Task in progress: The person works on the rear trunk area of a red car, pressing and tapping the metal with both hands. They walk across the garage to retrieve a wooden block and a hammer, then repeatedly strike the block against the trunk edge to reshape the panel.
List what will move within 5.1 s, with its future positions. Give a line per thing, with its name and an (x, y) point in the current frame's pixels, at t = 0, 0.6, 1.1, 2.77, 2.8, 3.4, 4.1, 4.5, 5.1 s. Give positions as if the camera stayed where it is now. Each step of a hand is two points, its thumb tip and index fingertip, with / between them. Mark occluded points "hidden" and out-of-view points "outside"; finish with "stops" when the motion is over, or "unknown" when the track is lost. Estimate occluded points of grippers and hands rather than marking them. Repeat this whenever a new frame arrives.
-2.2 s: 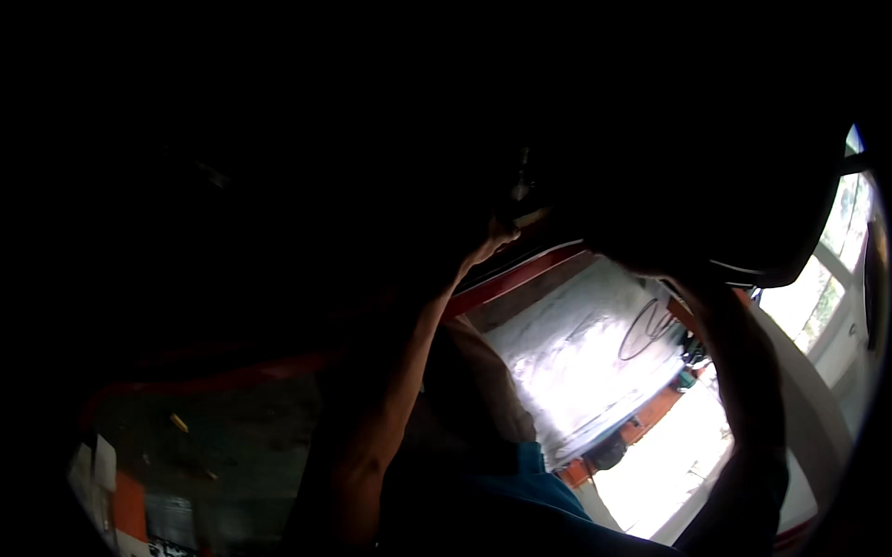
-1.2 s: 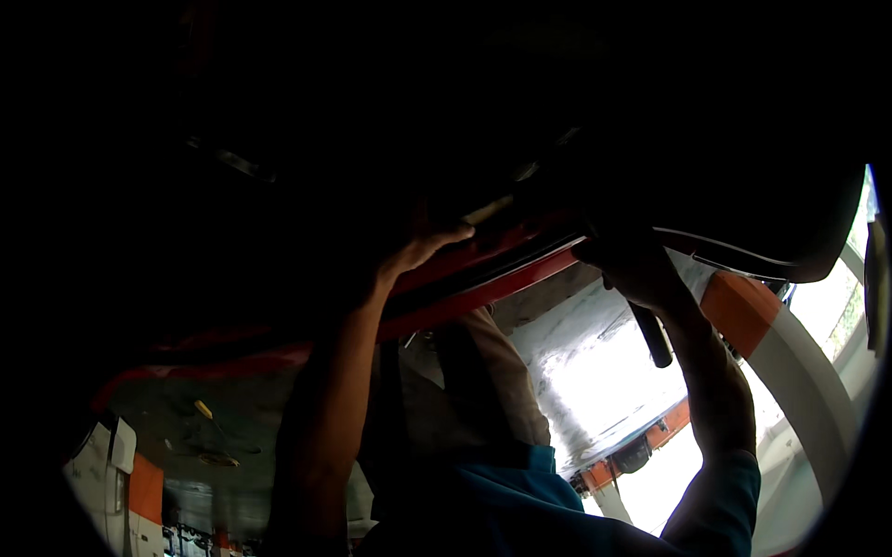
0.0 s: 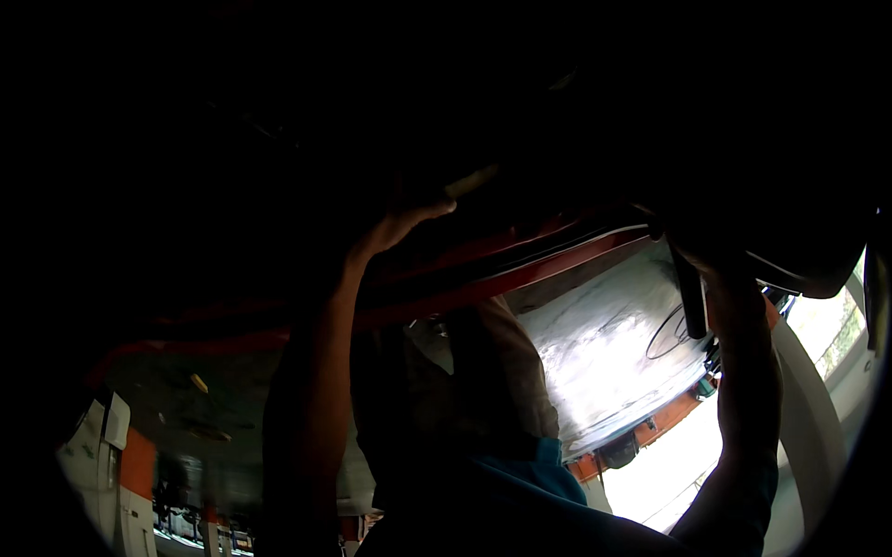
steel hammer: (683, 272) (641, 301) (624, 276) (524, 297) (533, 305) (508, 292) (486, 344) (437, 406) (447, 315)
wooden block: (468, 178) (483, 212) (394, 207) (400, 220) (400, 219) (401, 219) (403, 217) (397, 217) (388, 218)
left hand: (466, 212)/(432, 183) (475, 245)/(446, 179) (391, 233)/(363, 191) (404, 238)/(368, 191) (403, 236)/(367, 192) (405, 235)/(371, 191) (405, 237)/(368, 191) (402, 237)/(364, 195) (396, 233)/(360, 193)
right hand: (627, 188)/(628, 177) (568, 239)/(569, 223) (561, 307)/(578, 298) (499, 321)/(497, 318) (501, 325)/(498, 320) (493, 319)/(496, 318) (468, 342)/(477, 330) (441, 409)/(456, 371) (448, 337)/(462, 317)

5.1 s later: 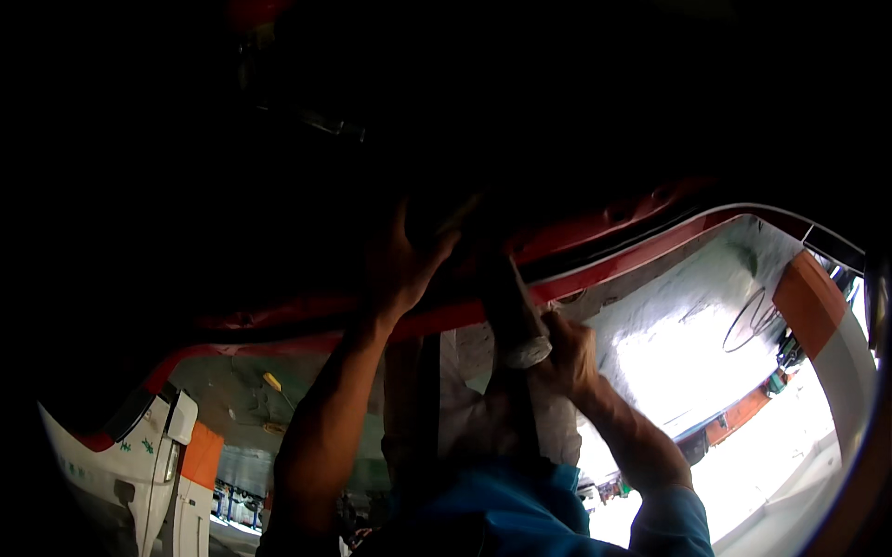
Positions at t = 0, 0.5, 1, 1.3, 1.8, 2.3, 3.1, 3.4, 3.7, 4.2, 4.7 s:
steel hammer: (519, 317) (495, 336) (486, 315) (597, 315) (599, 335) (608, 268) (589, 300) (591, 275) (596, 267) (589, 274) (590, 296)
wooden block: (449, 213) (445, 217) (435, 217) (430, 215) (418, 219) (417, 215) (406, 218) (408, 212) stops
left hand: (458, 229)/(416, 188) (456, 231)/(412, 191) (451, 231)/(407, 187) (448, 231)/(404, 183) (437, 232)/(390, 193) (434, 232)/(392, 192) (424, 234)/(382, 197) (427, 231)/(387, 194) stops
right hand: (519, 342)/(535, 320) (520, 356)/(532, 322) (519, 350)/(532, 327) (609, 346)/(615, 323) (618, 349)/(621, 317) (615, 320)/(620, 306) (613, 340)/(620, 332) (614, 326)/(619, 318) (621, 312)/(623, 311) (614, 316)/(614, 299) (610, 318)/(614, 309)

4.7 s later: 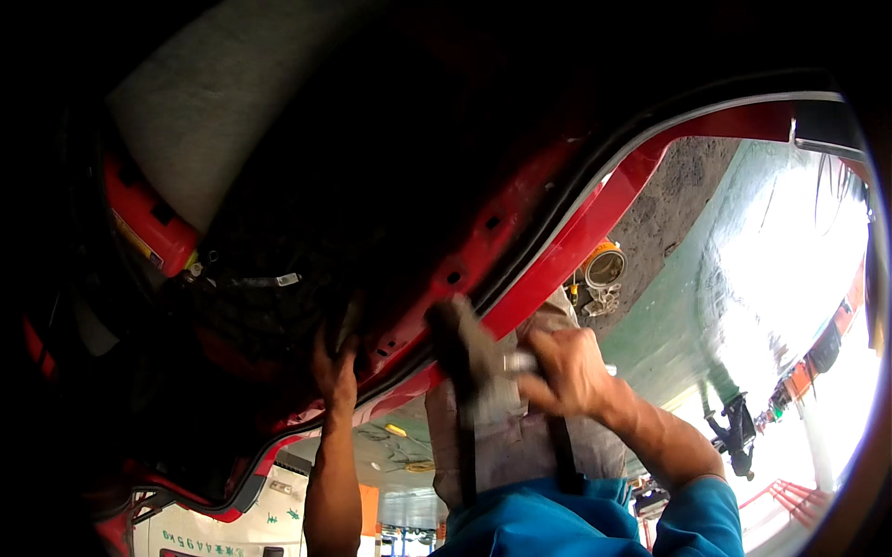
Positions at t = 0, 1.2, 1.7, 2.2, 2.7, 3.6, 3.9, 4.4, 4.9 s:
steel hammer: (481, 359) (554, 312) (523, 318) (517, 287) (519, 316) (476, 377) (469, 380) (455, 381) (586, 308)
right hand: (504, 379)/(535, 353) (547, 357)/(552, 316) (534, 366)/(548, 336) (523, 346)/(546, 325) (525, 340)/(553, 322) (496, 417)/(527, 393) (491, 419)/(522, 394) (476, 417)/(499, 396) (532, 328)/(546, 294)

